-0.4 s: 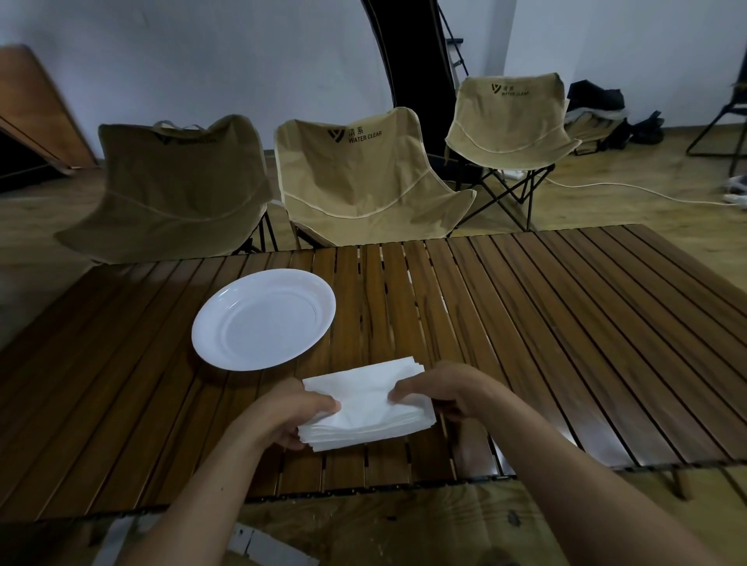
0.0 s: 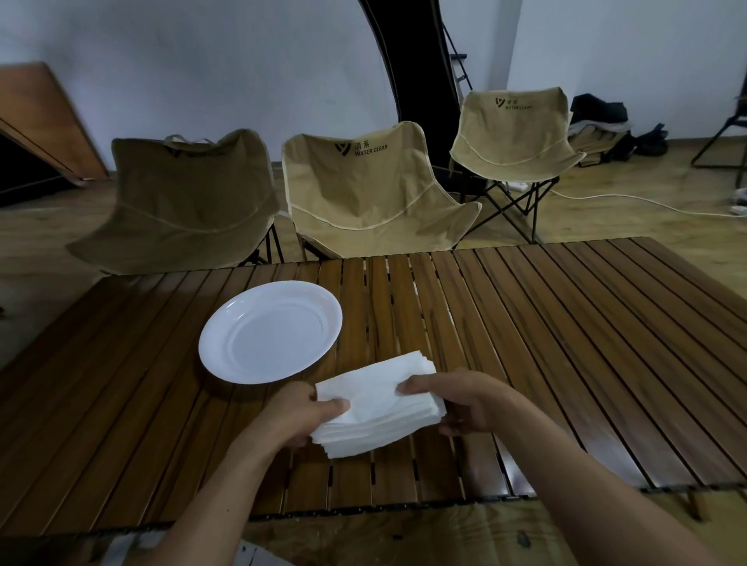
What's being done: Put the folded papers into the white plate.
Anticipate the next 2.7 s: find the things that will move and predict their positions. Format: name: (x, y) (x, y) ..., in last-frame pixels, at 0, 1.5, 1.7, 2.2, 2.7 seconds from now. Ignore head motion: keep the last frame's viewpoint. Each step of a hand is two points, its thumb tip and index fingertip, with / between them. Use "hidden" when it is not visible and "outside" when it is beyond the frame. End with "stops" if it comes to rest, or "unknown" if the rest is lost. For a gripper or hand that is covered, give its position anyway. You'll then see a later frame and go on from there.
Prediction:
stack of folded white papers: (377, 404) (381, 389) (380, 401) (379, 402) (384, 380)
white round plate: (271, 331) (271, 331) (271, 331) (271, 331) (390, 401)
left hand: (346, 398)/(327, 400) (340, 366)/(331, 369) (342, 381)/(317, 363) (356, 453)/(359, 410) (367, 415)/(367, 387)
right hand: (399, 393)/(419, 395) (413, 389)/(425, 390) (407, 396)/(431, 375) (406, 450)/(400, 402) (408, 415)/(406, 381)

